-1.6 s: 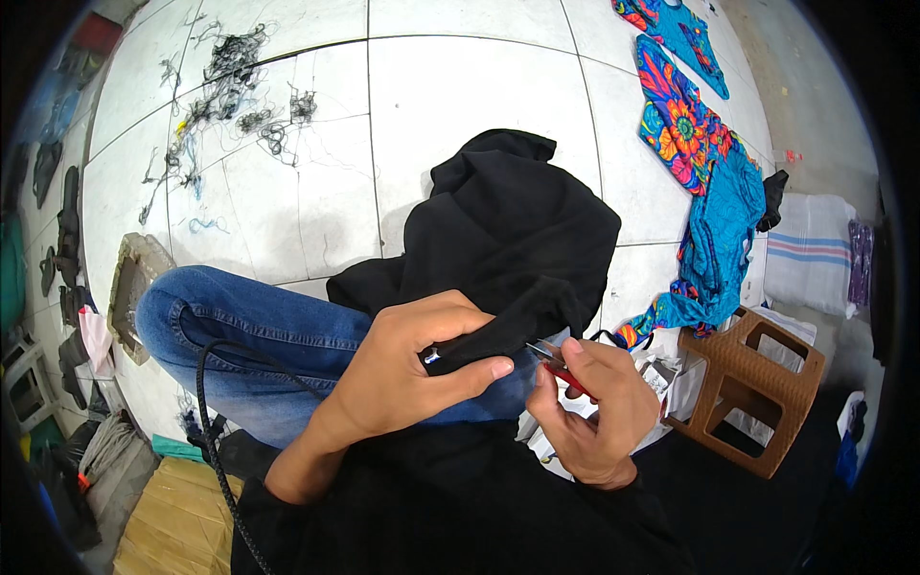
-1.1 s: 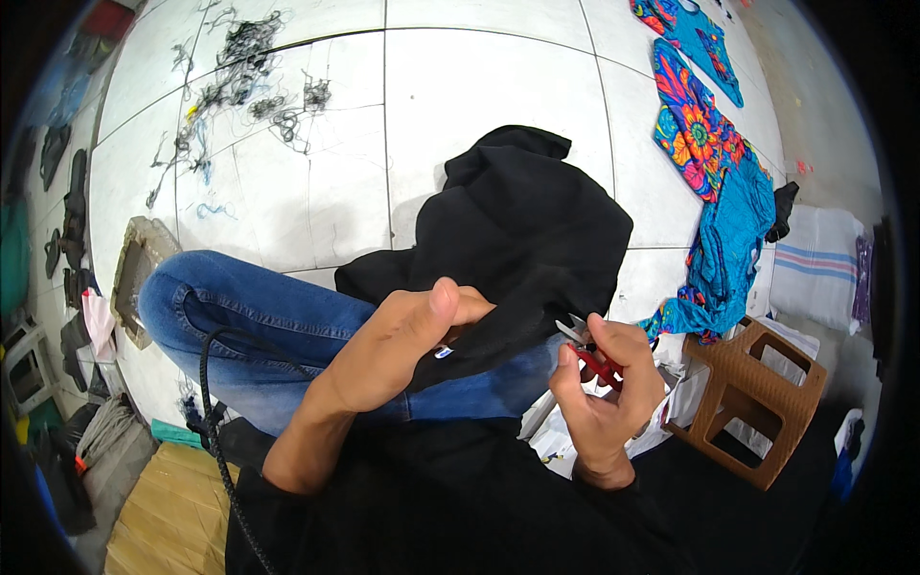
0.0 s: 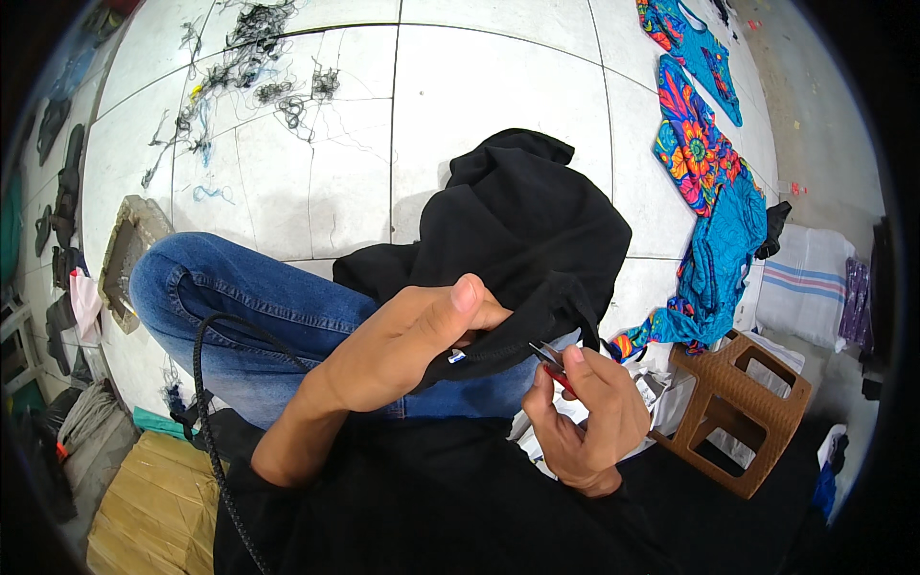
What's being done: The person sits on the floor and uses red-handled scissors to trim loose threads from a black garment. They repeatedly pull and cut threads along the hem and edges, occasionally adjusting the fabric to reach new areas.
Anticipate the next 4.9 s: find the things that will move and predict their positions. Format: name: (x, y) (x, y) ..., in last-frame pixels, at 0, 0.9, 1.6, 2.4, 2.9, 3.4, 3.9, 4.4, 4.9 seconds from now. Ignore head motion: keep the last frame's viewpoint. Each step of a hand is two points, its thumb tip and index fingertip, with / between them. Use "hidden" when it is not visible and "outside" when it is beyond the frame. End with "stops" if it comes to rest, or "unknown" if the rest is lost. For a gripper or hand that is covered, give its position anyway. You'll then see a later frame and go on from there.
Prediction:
black garment: (517, 241) (520, 274) (513, 271) (518, 259) (522, 246) stops
red-handled thread scissors: (559, 371) (569, 438) (576, 431) (595, 397) (597, 354) (598, 331) (561, 383) stops
left hand: (476, 289)/(502, 344) (450, 402)/(456, 411) (430, 401)/(439, 413) (466, 351)/(504, 343) (498, 372)/(505, 341) (502, 351)/(495, 341) (498, 367)/(492, 336) stops
right hand: (540, 371)/(572, 341) (545, 390)/(559, 390) (555, 383)/(580, 392) (552, 363)/(584, 360) (552, 337)/(572, 325) (557, 332)/(597, 291) (532, 377)/(565, 350) (522, 375)/(558, 352) (520, 370)/(553, 349)

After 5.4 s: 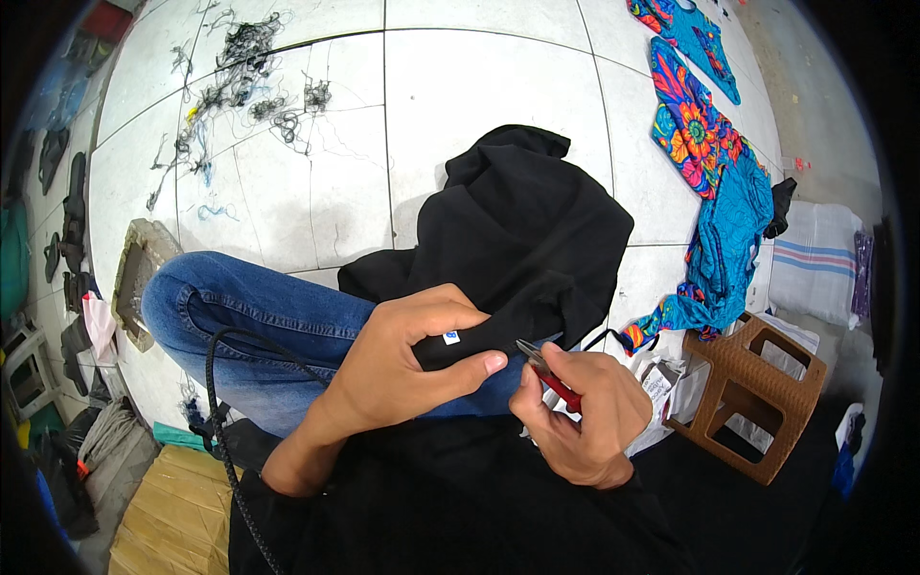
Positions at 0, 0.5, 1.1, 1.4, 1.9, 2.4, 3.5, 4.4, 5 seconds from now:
red-handled thread scissors: (553, 378) (551, 375) (595, 340) (634, 320) (629, 324) (582, 383) (546, 386) (544, 387) (594, 308)
left hand: (494, 364)/(491, 340) (496, 364)/(487, 338) (446, 268)/(495, 350) (473, 302)/(481, 350) (505, 380)/(501, 357) (494, 379)/(478, 340) (498, 380)/(477, 349) (497, 377)/(481, 346) (468, 381)/(467, 347)
right hand: (521, 365)/(551, 345) (522, 366)/(549, 342) (533, 379)/(546, 336) (593, 338)/(588, 317) (573, 338)/(582, 315) (542, 375)/(581, 337) (529, 383)/(547, 356) (530, 380)/(546, 356) (544, 307)/(557, 258)

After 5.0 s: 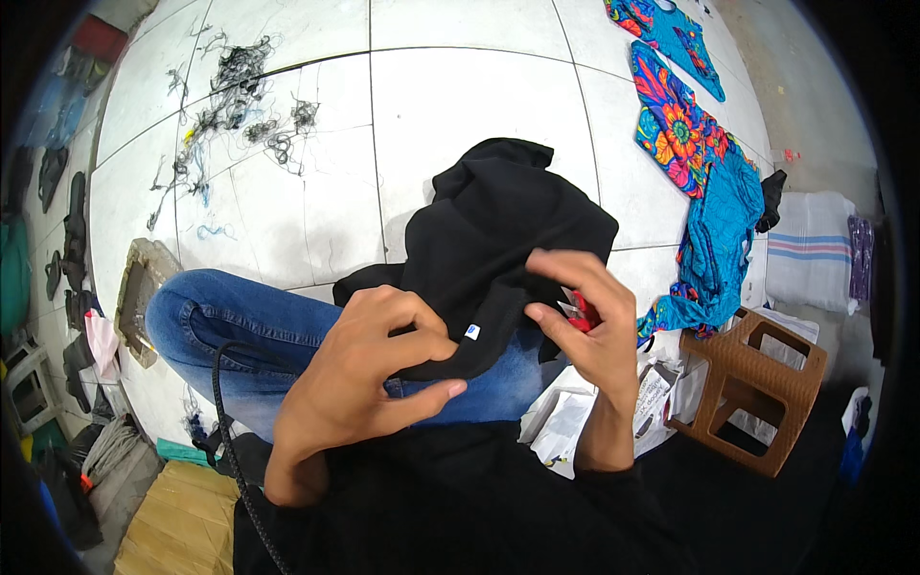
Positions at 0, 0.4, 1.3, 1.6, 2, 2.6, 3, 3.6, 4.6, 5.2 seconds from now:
red-handled thread scissors: (578, 310) (555, 342) (552, 321) (582, 299) (549, 383) (535, 381) (536, 381) (560, 379) (551, 379) (551, 377)
left hand: (457, 385)/(454, 352) (483, 386)/(469, 328) (457, 367)/(461, 340) (487, 378)/(477, 344) (485, 375)/(463, 338) (484, 370)/(464, 338) (480, 368)/(466, 342) (507, 361)/(492, 336) (495, 358)/(486, 332) (496, 359)/(487, 332)
right hand: (530, 312)/(539, 263) (525, 336)/(505, 290) (505, 332)/(512, 258) (531, 298)/(546, 242) (513, 376)/(545, 342) (498, 375)/(527, 346) (500, 375)/(529, 345) (519, 372)/(554, 338) (513, 369)/(548, 339) (511, 370)/(546, 340)

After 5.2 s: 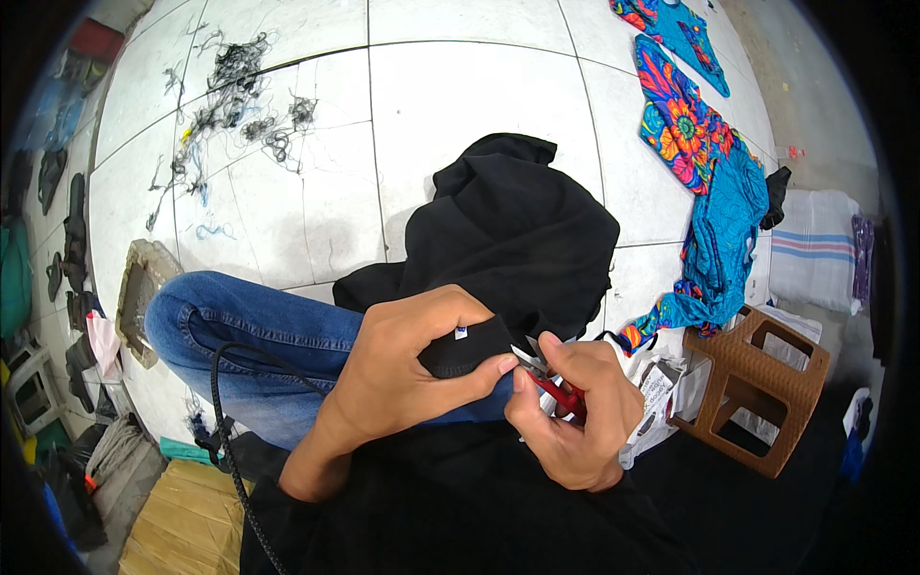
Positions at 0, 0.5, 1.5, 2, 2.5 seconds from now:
red-handled thread scissors: (553, 382) (576, 368) (569, 367) (564, 341) (583, 341)
left hand: (498, 363)/(489, 336) (518, 353)/(500, 336) (514, 361)/(498, 338) (492, 374)/(488, 342) (492, 365)/(495, 348)
right hand: (513, 374)/(548, 345) (540, 352)/(580, 326) (520, 360)/(540, 329) (545, 360)/(538, 353) (552, 327)/(546, 306)

